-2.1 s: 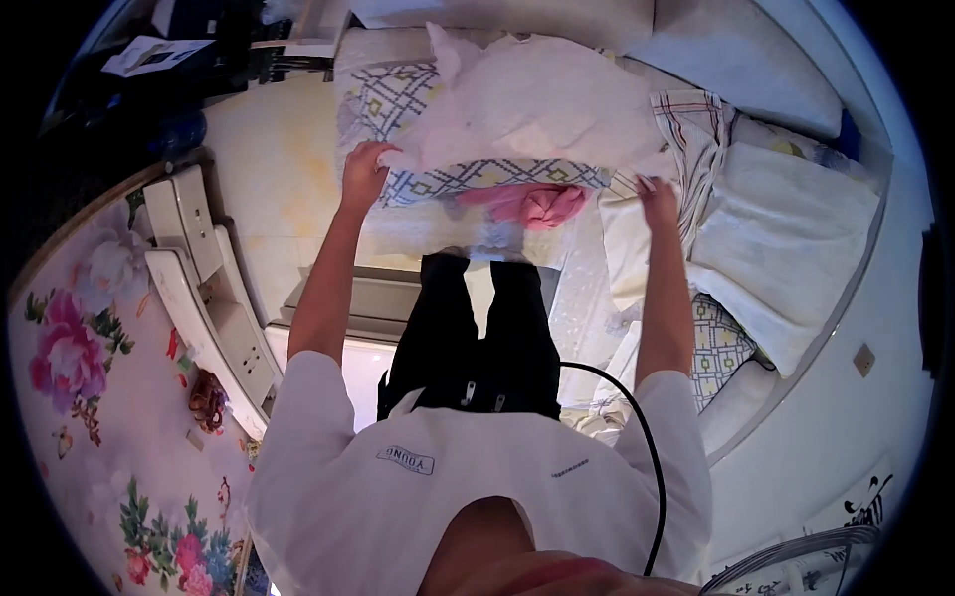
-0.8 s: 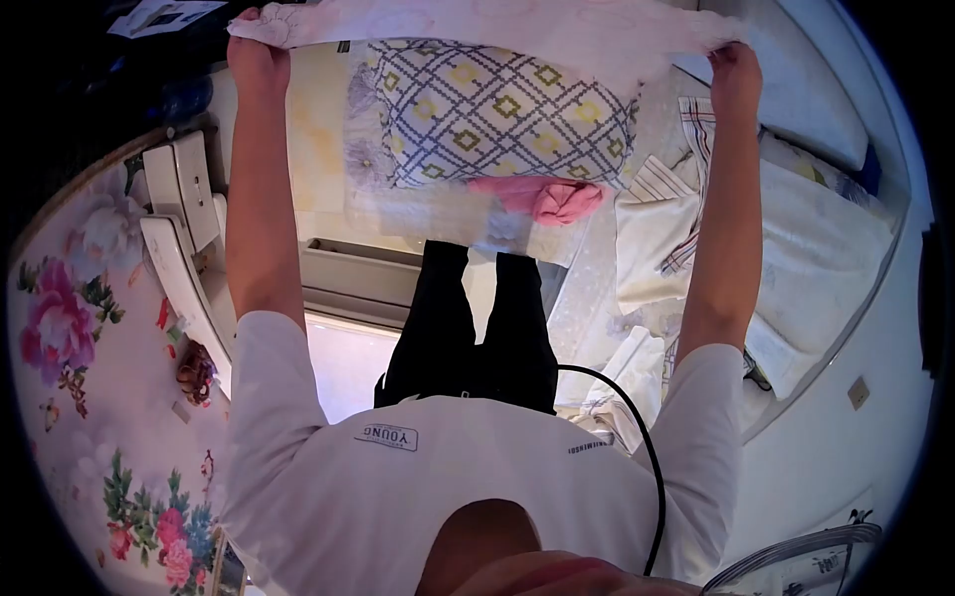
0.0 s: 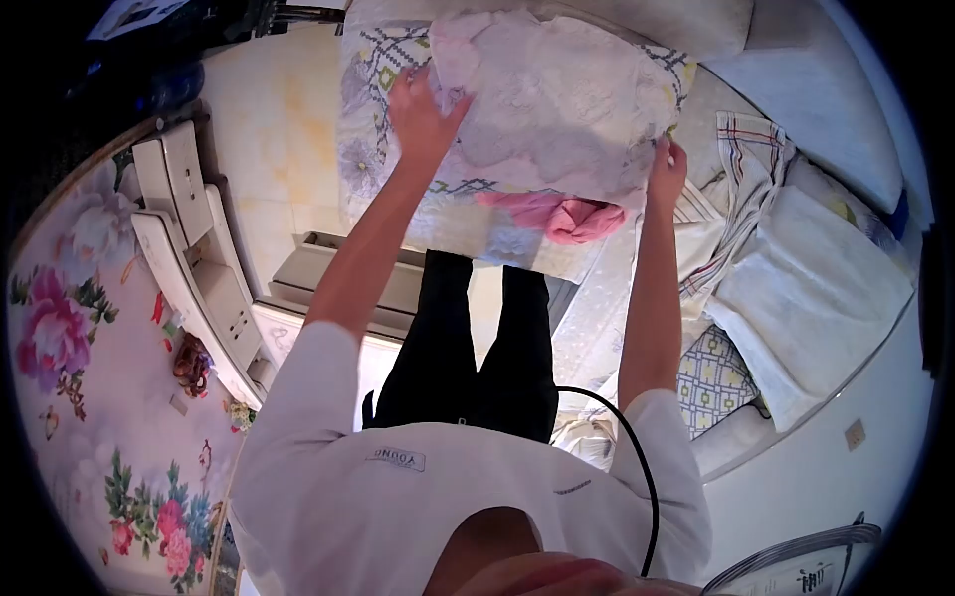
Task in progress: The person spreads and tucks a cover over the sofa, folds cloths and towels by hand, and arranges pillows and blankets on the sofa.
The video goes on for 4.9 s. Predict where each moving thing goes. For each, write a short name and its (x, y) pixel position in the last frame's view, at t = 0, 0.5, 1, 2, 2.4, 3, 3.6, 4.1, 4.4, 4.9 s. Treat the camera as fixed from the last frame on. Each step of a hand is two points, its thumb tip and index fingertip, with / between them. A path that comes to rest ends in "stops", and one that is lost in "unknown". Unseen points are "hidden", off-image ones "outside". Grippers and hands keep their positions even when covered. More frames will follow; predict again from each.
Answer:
white lace cover: (545, 104) (512, 106) (508, 114) (533, 117) (545, 110) stops
pink towel: (567, 216) (567, 216) (567, 216) (567, 216) (567, 216) (594, 292) (653, 559) (546, 558) (437, 459) (442, 344)
left hand: (457, 100)/(433, 83) (369, 82)/(373, 82) (388, 151)/(376, 145) (407, 36)/(390, 24) (490, 170)/(486, 164) (575, 312)/(582, 299) (635, 568)/(681, 580) outside outside (207, 337)/(198, 330)
right hand: (660, 145)/(668, 145) (667, 149)/(668, 155) (629, 194)/(633, 205) (682, 77)/(686, 72) (624, 228)/(623, 232) (615, 319)/(609, 315) (675, 575)/(676, 556) (563, 468)/(582, 446) (653, 354)/(662, 335) (690, 399)/(697, 394)

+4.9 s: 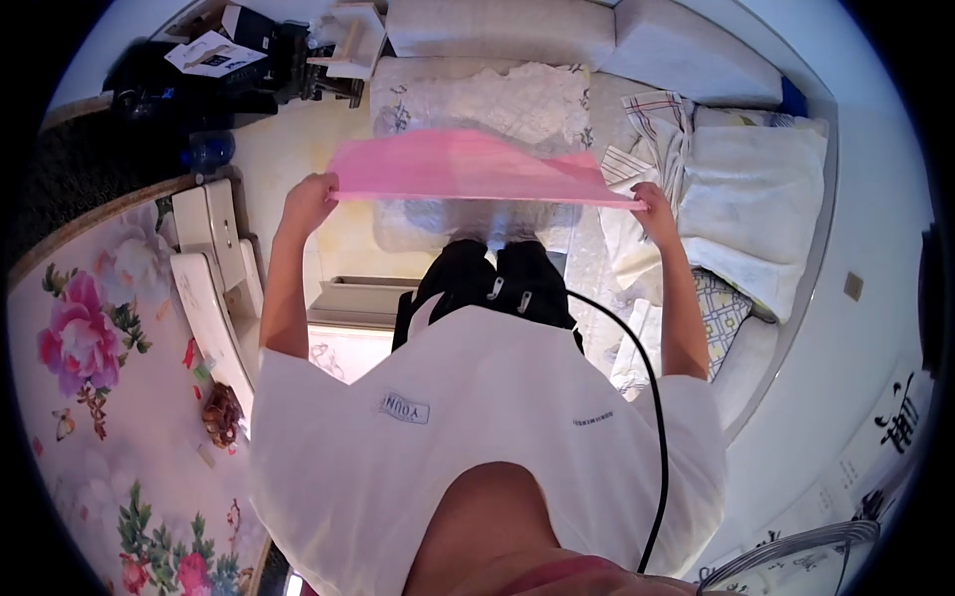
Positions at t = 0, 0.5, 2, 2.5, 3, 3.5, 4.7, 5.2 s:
white lace cover: (492, 104) (492, 104) (503, 155) (491, 58) outside outside stops
geometric patterned pillow: (575, 97) (575, 97) (572, 70) outside outside outside stops
pink towel: (477, 168) (499, 139) (495, 136) (506, 34) (515, 10) outside outside outside
left hand: (334, 194)/(331, 187) (392, 100)/(387, 97) (405, 128)/(409, 135) (399, 11)/(395, 14) outside outside (447, 8)/outside (629, 220)/(686, 228)
right hand: (632, 204)/(637, 203) (604, 98)/(602, 99) (587, 116)/(581, 121) (617, 27)/(616, 25) outside outside (560, 66)/(567, 54) (581, 322)/(579, 327)

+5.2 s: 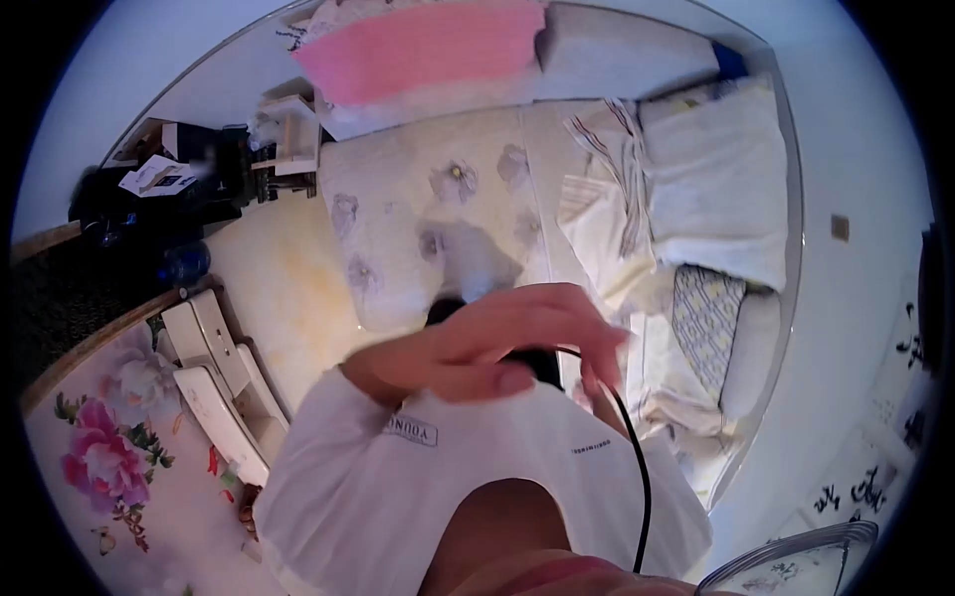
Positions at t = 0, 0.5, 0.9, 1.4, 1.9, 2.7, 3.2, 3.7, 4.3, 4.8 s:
red and blue striped towel: (612, 164) (612, 164) (612, 164) (624, 193) (689, 324) (764, 337) (729, 319) (702, 277) (552, 289) (525, 272)
left hand: (540, 363)/(610, 346) (755, 557)/(783, 540) (603, 323)/(603, 317) (565, 298)/(562, 295) (721, 326)/(727, 313) (684, 274)/(674, 266) (691, 270)/(686, 256) (611, 187)/(604, 173) (493, 223)/(480, 215) (588, 197)/(582, 178)
right hand: (579, 358)/(579, 363) (602, 341)/(592, 342) (618, 279)/(627, 273) (624, 264)/(627, 259) (744, 335)/(755, 310) (835, 382)/(838, 368) (786, 381)/(783, 374) (782, 352)/(775, 344) (657, 306)/(651, 307) (635, 271)/(630, 277)

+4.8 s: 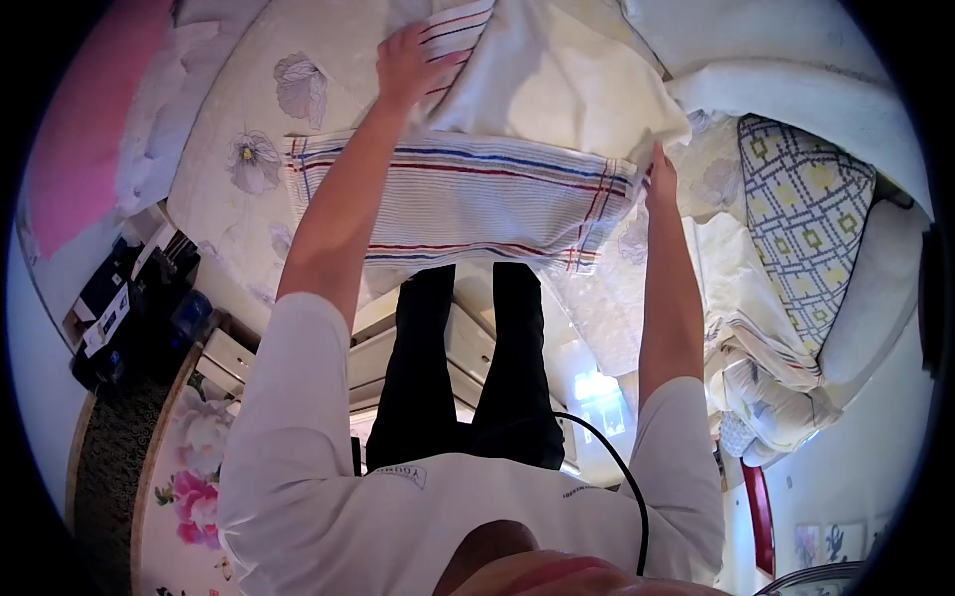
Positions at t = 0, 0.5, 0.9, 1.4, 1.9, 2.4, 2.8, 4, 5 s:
red and blue striped towel: (463, 201) (463, 201) (463, 201) (463, 201) (463, 201) (463, 201) (449, 242) (455, 276) (480, 170)
cream towel with striped end: (545, 82) (570, 55) (480, 102) (439, 260) (448, 157) (463, 157) (463, 157) (477, 182) (492, 261)
left hand: (453, 51)/(419, 24) (375, 12)/(367, 14) (216, 198)/(230, 180) (232, 206)/(250, 194) (325, 166)/(307, 155) (352, 237)/(352, 229) (339, 203)/(323, 199) (300, 306)/(298, 310) (264, 331)/(272, 324)
right hand: (653, 147)/(652, 155) (766, 111)/(760, 106) (753, 227)/(748, 200) (666, 232)/(647, 225) (588, 197)/(611, 157) (676, 138)/(664, 138) (606, 211)/(621, 212) (594, 327)/(590, 333) (756, 248)/(739, 248)

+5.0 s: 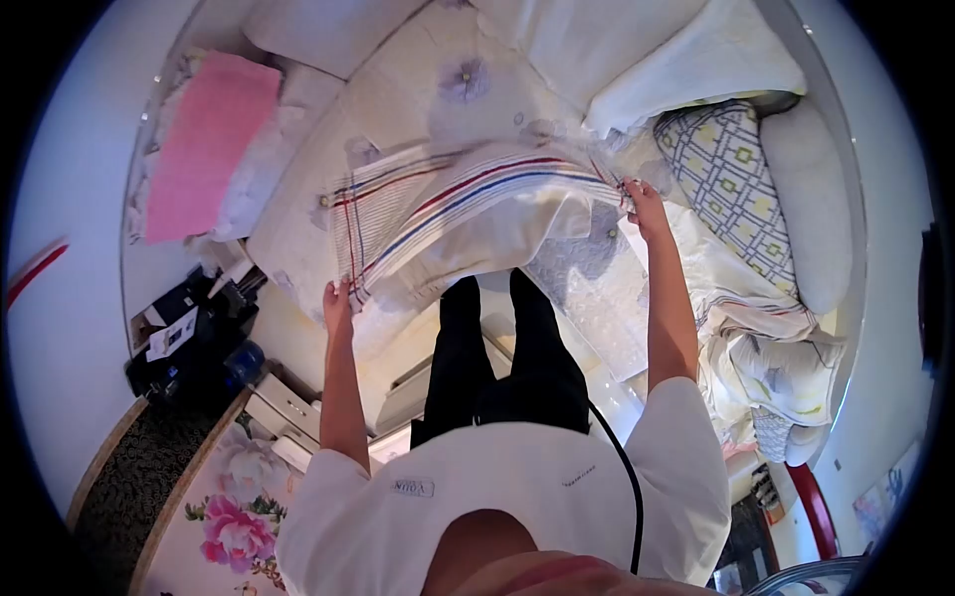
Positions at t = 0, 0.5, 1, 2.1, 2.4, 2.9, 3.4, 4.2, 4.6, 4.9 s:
red and blue striped towel: (470, 191) (474, 206) (457, 176) (313, 121) (301, 100) (409, 161) (321, 99) (341, 103) (349, 111) (367, 122)
cream towel with striped end: (485, 246) (501, 178) (483, 180) (358, 118) (358, 118) (386, 119) (424, 129) (411, 115) (420, 115) (420, 115)
left hand: (345, 281)/(349, 282) (402, 284)/(391, 286) (412, 225)/(403, 212) (333, 195)/(330, 189) (316, 217)/(308, 216) (316, 203)/(311, 203) (320, 175)/(318, 174) (317, 168)/(310, 176) (354, 223)/(353, 222) (350, 239)/(344, 242)
right hand: (626, 181)/(622, 189) (611, 242)/(619, 242) (547, 162)/(546, 144) (511, 90)/(511, 78) (533, 105)/(530, 98) (486, 88)/(504, 83) (487, 119)/(493, 98) (537, 62)/(549, 68) (552, 138)/(559, 141) (564, 159)/(569, 164)

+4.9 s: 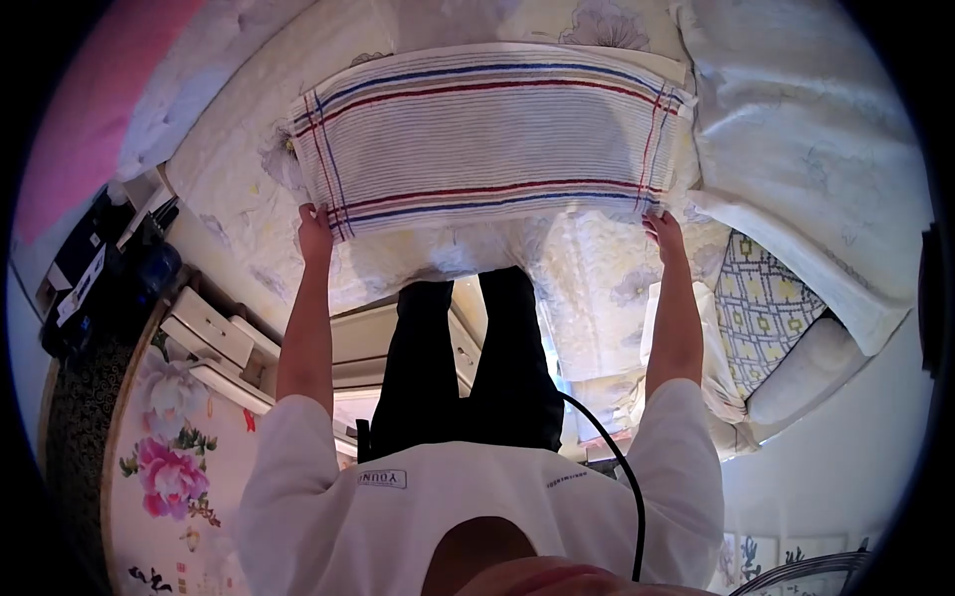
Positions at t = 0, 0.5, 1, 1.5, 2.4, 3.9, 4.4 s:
red and blue striped towel: (489, 143) (492, 136) (486, 136) (396, 203) (549, 322) (847, 139) (852, 150)
cream towel with striped end: (500, 49) (491, 48) (467, 62) (335, 229) (617, 393) hidden hidden
left hand: (323, 208)/(313, 210) (308, 138)/(303, 144) (263, 148)/(268, 142) (177, 360)/(173, 338) (141, 388)/(135, 339) unknown
right hand: (649, 210)/(648, 212) (668, 114)/(671, 115) (720, 107)/(708, 102) (764, 251)/(739, 226) (740, 490)/(739, 470) (868, 330)/(862, 322) (846, 355)/(841, 341)

